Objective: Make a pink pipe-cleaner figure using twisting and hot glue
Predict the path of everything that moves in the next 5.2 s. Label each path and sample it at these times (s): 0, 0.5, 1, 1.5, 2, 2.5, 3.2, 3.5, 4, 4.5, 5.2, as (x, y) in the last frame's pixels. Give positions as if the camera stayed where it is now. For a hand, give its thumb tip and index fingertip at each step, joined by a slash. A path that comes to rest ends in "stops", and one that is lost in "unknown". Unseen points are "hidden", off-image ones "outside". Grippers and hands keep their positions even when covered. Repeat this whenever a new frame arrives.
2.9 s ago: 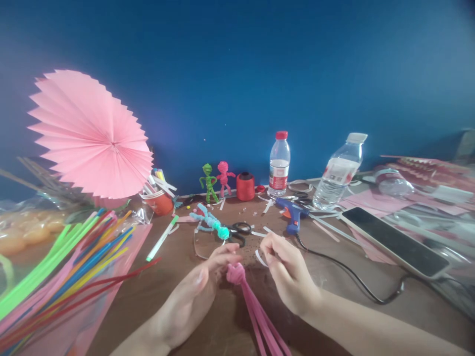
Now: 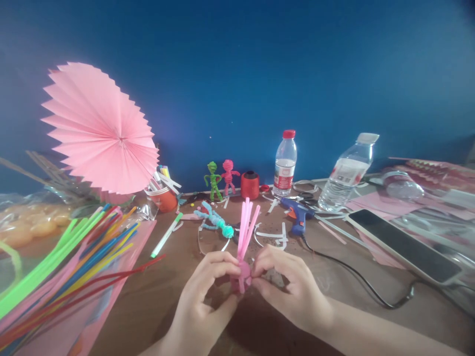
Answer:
pink pipe-cleaner bundle with coiled head: (243, 273) (246, 275) (246, 276) (245, 278) (246, 278) (243, 275) (237, 279) (238, 278) (236, 278) (233, 272) (234, 272)
left hand: (232, 288)/(242, 276) (234, 290)/(245, 280) (232, 290)/(247, 283) (236, 294)/(247, 285) (236, 296)/(248, 287) (236, 290)/(244, 279) (233, 288)/(242, 274) (232, 288)/(242, 277) (233, 289)/(243, 276) (232, 279)/(236, 270) (226, 283)/(235, 272)
right hand: (255, 279)/(256, 285) (257, 280)/(260, 290) (255, 282)/(258, 289) (253, 281)/(254, 281) (255, 282)/(255, 285) (254, 275)/(248, 280) (250, 291)/(249, 292) (257, 286)/(257, 295) (259, 274)/(261, 283) (252, 274)/(245, 273) (259, 262)/(261, 271)

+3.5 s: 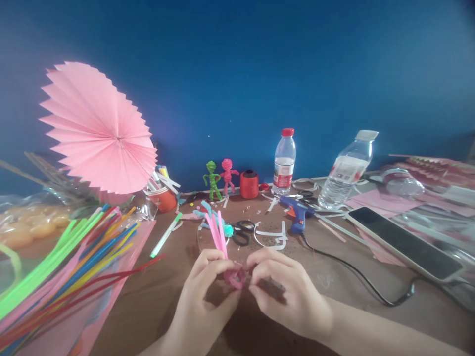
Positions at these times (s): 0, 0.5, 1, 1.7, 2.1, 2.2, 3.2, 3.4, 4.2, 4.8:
left hand: (231, 286)/(241, 276) (232, 287)/(242, 275) (232, 278)/(235, 269) (226, 282)/(234, 271) (225, 285)/(233, 271) (225, 287)/(233, 273) (234, 288)/(240, 277) (233, 289)/(239, 280) (236, 294)/(245, 290) (239, 296)/(248, 292)
right hand: (256, 285)/(256, 293) (258, 272)/(261, 281) (251, 272)/(245, 272) (258, 261)/(260, 269) (252, 274)/(248, 279) (250, 273)/(250, 277) (258, 281)/(251, 289) (256, 279)/(253, 287) (256, 280)/(251, 286) (260, 281)/(257, 290)

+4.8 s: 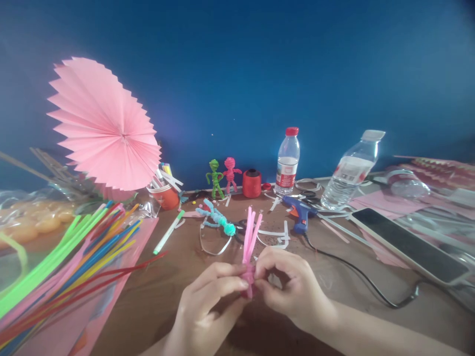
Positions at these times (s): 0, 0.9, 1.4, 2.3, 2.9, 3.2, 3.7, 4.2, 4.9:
pink pipe-cleaner bundle with coiled head: (248, 274) (250, 274) (250, 274) (249, 273) (242, 277) (236, 268) stops
left hand: (242, 293)/(252, 289) (241, 295)/(253, 294) (243, 292)/(255, 292) (241, 291)/(254, 291) (231, 291)/(238, 269) (237, 278)/(241, 261) (240, 281)/(236, 260) (226, 264)/(232, 263) (229, 262)/(232, 256)
right hand: (263, 279)/(260, 287) (263, 281)/(263, 292) (263, 284)/(262, 295) (263, 280)/(261, 291) (263, 280)/(257, 284) (271, 270)/(258, 278) (261, 270)/(269, 275) (265, 266)/(277, 274) (264, 259)/(270, 281)

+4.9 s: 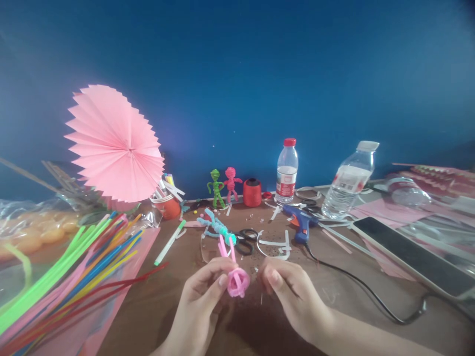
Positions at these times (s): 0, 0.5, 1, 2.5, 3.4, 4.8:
pink pipe-cleaner bundle with coiled head: (237, 282) (243, 289) (247, 292) (247, 286) (234, 284) (245, 289)
left hand: (230, 275)/(233, 268) (238, 281)/(241, 280) (243, 290)/(245, 291) (244, 298)/(250, 302) (224, 277)/(232, 274) (239, 287)/(245, 280)
right hand: (265, 272)/(271, 294) (261, 282)/(252, 283) (259, 289)/(251, 290) (259, 292)/(257, 302) (256, 295)/(251, 271) (255, 301)/(246, 289)

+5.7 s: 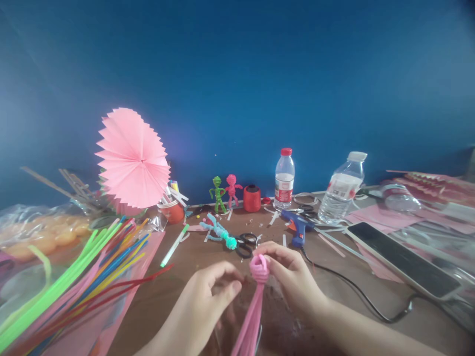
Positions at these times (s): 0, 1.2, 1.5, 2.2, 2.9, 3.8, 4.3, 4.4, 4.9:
pink pipe-cleaner bundle with coiled head: (260, 269) (235, 271) (235, 272) (236, 277) (238, 281) (238, 279) (236, 278) (239, 275) (240, 278)
left hand: (243, 287)/(250, 288) (232, 276)/(233, 281) (232, 277)/(235, 277) (237, 280)/(242, 289) (229, 271)/(232, 273) (235, 277)/(234, 270) (231, 270)/(228, 276) (226, 266)/(228, 267) (240, 288)/(237, 280)
right hand: (261, 258)/(255, 259) (247, 290)/(240, 267) (245, 287)/(238, 273) (246, 286)/(235, 281) (245, 286)/(244, 275) (245, 281)/(257, 279) (242, 291)/(248, 280) (242, 288)/(248, 280) (249, 295)/(252, 287)

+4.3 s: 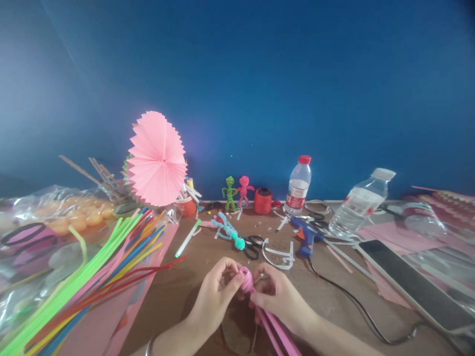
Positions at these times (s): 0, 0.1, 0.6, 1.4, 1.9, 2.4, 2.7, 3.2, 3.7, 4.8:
pink pipe-cleaner bundle with coiled head: (246, 280) (249, 278) (249, 280) (249, 278) (247, 279) (249, 276) (250, 281) (240, 270) (241, 271) (245, 269)
left hand: (242, 273)/(239, 277) (237, 269)/(238, 269) (249, 289)/(247, 282) (251, 289)/(255, 292) (250, 287)/(252, 295) (248, 287)/(245, 280) (249, 290)/(250, 271) (240, 274)/(242, 259) (241, 277)/(243, 260) (233, 277)/(241, 272)
right hand: (250, 292)/(256, 283) (251, 289)/(256, 281) (256, 296)/(260, 290) (256, 299)/(261, 295) (253, 301)/(259, 296) (252, 290)/(259, 288) (249, 288)/(257, 290) (244, 303)/(244, 303) (256, 283)/(250, 306) (251, 283)/(247, 305)

